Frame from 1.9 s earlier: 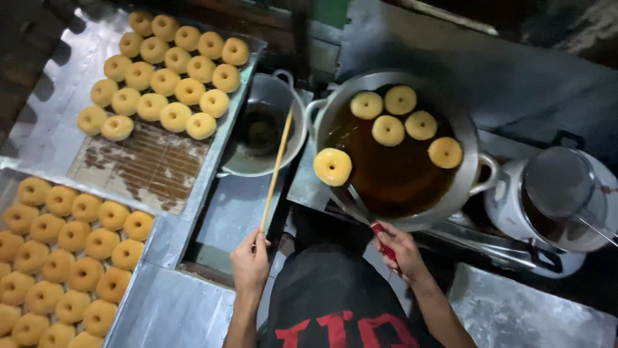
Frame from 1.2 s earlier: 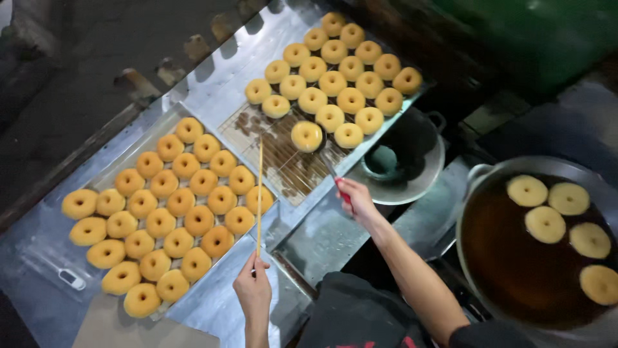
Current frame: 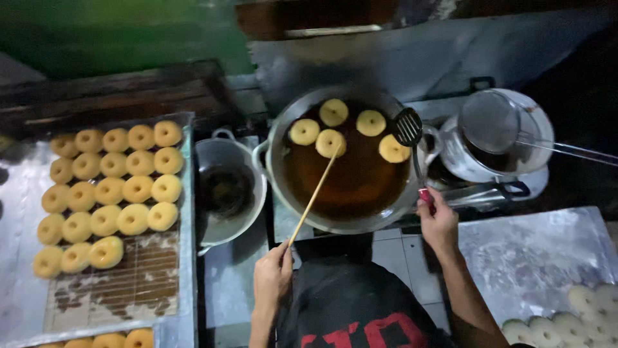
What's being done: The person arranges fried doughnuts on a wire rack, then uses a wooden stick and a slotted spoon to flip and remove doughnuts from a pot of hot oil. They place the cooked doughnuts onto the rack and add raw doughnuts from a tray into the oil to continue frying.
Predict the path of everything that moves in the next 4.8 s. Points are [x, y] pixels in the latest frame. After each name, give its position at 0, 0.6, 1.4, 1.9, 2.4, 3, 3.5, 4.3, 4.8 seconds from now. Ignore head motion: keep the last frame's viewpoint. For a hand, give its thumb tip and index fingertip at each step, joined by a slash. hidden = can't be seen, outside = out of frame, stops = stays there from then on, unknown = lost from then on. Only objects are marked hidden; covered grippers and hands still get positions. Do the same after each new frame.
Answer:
wooden stick: [314, 196] [345, 195] [275, 206] [251, 228] [173, 320] [163, 321] [278, 200] [346, 192] [301, 194]
black slotted spoon with red handle: [417, 166] [416, 181] [344, 212] [343, 216] [222, 265] [192, 265] [355, 170] [403, 170] [368, 181]
golden fried doughnut: [394, 148] [388, 151] [308, 198] [301, 195] [183, 257] [136, 248] stops
golden fried doughnut: [371, 123] [371, 123] [371, 123] [371, 123] [371, 123] [371, 123] [371, 123] [371, 139] [328, 151]
left hand: [289, 252]/[292, 242] [320, 247]/[324, 242] [278, 278]/[279, 269] [260, 299]/[259, 287] outside outside [270, 272]/[272, 260] [331, 248]/[330, 243] [299, 266]/[299, 253]
right hand: [421, 202]/[428, 188] [429, 203]/[423, 195] [374, 231]/[366, 221] [374, 233]/[363, 226] [247, 266]/[241, 267] [213, 267]/[210, 268] [373, 202]/[372, 188] [415, 185]/[409, 182] [397, 199]/[384, 192]

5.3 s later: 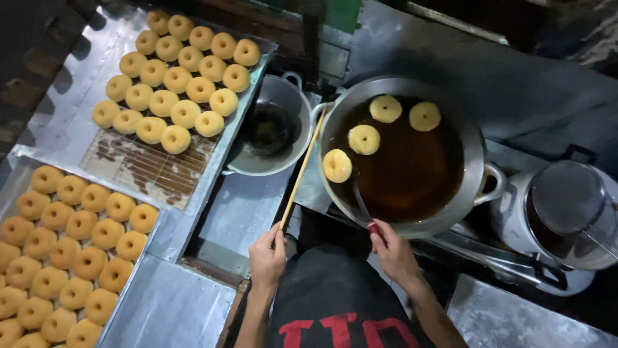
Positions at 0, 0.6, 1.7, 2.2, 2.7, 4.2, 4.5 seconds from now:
wooden stick: [303, 168] [214, 185] [194, 186] [293, 159] [371, 178] [287, 168] [204, 189]
black slotted spoon with red handle: [360, 201] [281, 196] [245, 185] [380, 154] [450, 159] [368, 205] [296, 196]
golden fried doughnut: [336, 165] [247, 169] [202, 150] stops
golden fried doughnut: [424, 116] [424, 116] [424, 116] [424, 116] [424, 129] [338, 171] [260, 166]
left hand: [279, 233]/[284, 223] [210, 252]/[214, 241] [196, 249]/[197, 239] [262, 230]/[269, 221] [334, 217]/[337, 212] [273, 237]/[274, 226] [209, 251]/[222, 255]
right hand: [375, 235]/[373, 220] [305, 216]/[298, 212] [261, 194]/[256, 195] [391, 189]/[389, 176] [447, 181]/[452, 174] [394, 234]/[383, 224] [321, 218]/[314, 213]

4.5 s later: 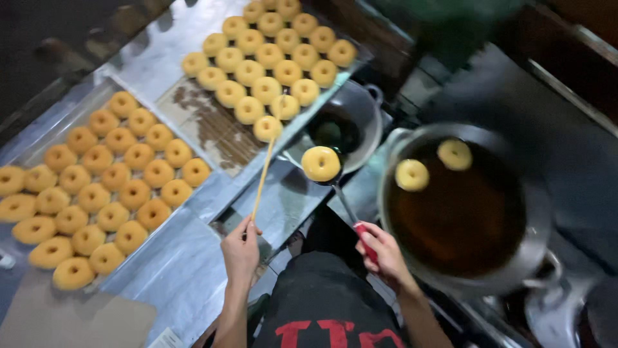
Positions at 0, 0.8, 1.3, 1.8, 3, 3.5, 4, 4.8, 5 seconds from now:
wooden stick: [266, 166] [151, 102] [143, 101] [154, 115] [384, 185] [387, 195] [341, 169] [180, 161] [168, 161]
black slotted spoon with red handle: [345, 204] [213, 133] [196, 118] [215, 134] [429, 230] [418, 246] [399, 231] [217, 137] [218, 143]
golden fried doughnut: [321, 163] [184, 91] [176, 82] stops
golden fried doughnut: [411, 175] [411, 175] [411, 175] [411, 175] [402, 193] [397, 202] [382, 180] [203, 104] [191, 98]
left hand: [250, 225]/[260, 233] [149, 148]/[154, 146] [140, 146]/[147, 145] [152, 158]/[156, 155] [334, 230]/[340, 224] [341, 241]/[346, 234] [302, 226]/[306, 219] [178, 218]/[184, 213] [167, 215]/[175, 209]
right hand: [363, 234]/[355, 226] [224, 149]/[224, 147] [204, 128]/[205, 129] [226, 146]/[226, 145] [431, 266]/[434, 253] [427, 284]/[426, 268] [413, 266]/[407, 253] [227, 149]/[227, 152] [229, 156]/[226, 157]

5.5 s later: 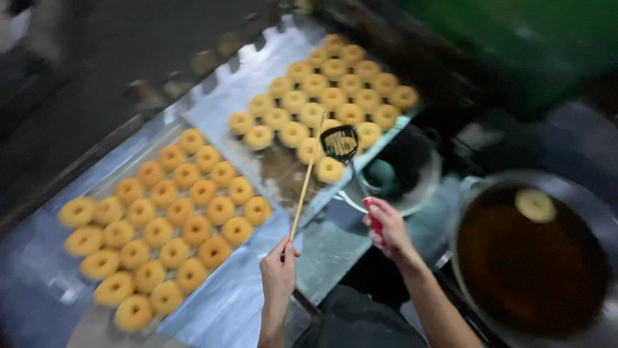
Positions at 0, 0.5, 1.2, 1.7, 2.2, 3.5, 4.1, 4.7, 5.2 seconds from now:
wooden stick: [307, 179] [470, 226] [494, 245] [458, 230] [463, 224] [239, 209] [285, 199] [360, 214] [371, 203]
black slotted spoon with red handle: [357, 180] [580, 250] [548, 255] [511, 260] [499, 307] [298, 205] [332, 198] [549, 309] outside
golden fried doughnut: [535, 205] [535, 205] [523, 207] [476, 209] [467, 253] [273, 157] stops
left hand: [289, 244]/[297, 246] [429, 262]/[432, 259] [461, 287]/[460, 278] [431, 287]/[430, 276] [429, 281]/[427, 269] [239, 275]/[240, 265] [272, 267]/[271, 256] [340, 249]/[343, 235] outside
right hand: [371, 207]/[366, 201] [568, 283]/[579, 272] [556, 281]/[545, 270] [528, 297]/[513, 283] outside/[507, 332] [311, 219]/[306, 218] [343, 224]/[338, 216] [513, 336]/[535, 333] outside

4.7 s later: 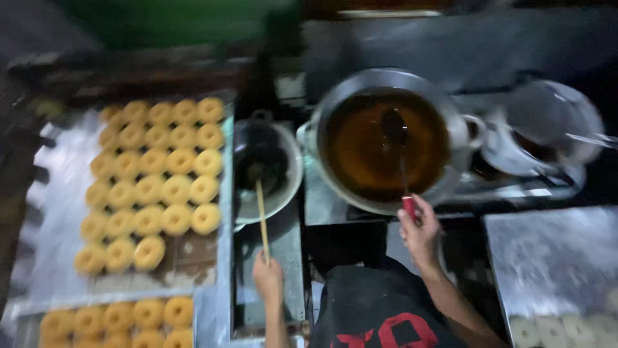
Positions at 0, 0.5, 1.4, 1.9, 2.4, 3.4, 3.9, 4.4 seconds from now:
wooden stick: [263, 220] [258, 207] stops
black slotted spoon with red handle: [404, 174] [442, 213] [511, 258] [500, 253] [504, 252] [401, 211] [347, 182] [378, 188]
pale raw doughnut: hidden hidden [611, 296] [617, 298] outside [504, 216] [399, 170] [404, 179]
left hand: [270, 263]/[265, 249] [444, 237]/[442, 223] [502, 286]/[498, 291] [493, 285]/[490, 287] [500, 283]/[497, 285] [401, 249]/[399, 256] [347, 213]/[340, 211] [364, 209]/[353, 210]
right hand: [401, 212]/[411, 196] [452, 231]/[443, 236] [606, 293]/[610, 295] [599, 298]/[615, 304] outside [508, 216]/[509, 210] [393, 167]/[395, 161] [471, 193]/[479, 189]

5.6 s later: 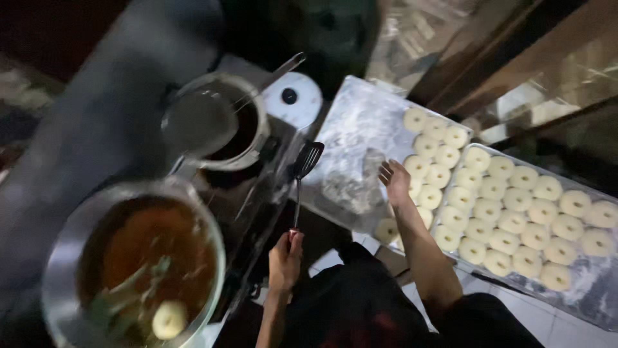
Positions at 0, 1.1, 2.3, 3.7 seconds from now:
black slotted spoon with red handle: [297, 201] [322, 174] outside [293, 262]
pale raw doughnut: [416, 120] [409, 119] [159, 312] [170, 327]
left hand: [298, 234]/[300, 247] [325, 200]/[327, 212] outside [304, 287]/[308, 284]
right hand: [391, 163]/[389, 160] [414, 118]/[418, 130] [165, 296]/[161, 286] [384, 224]/[384, 225]

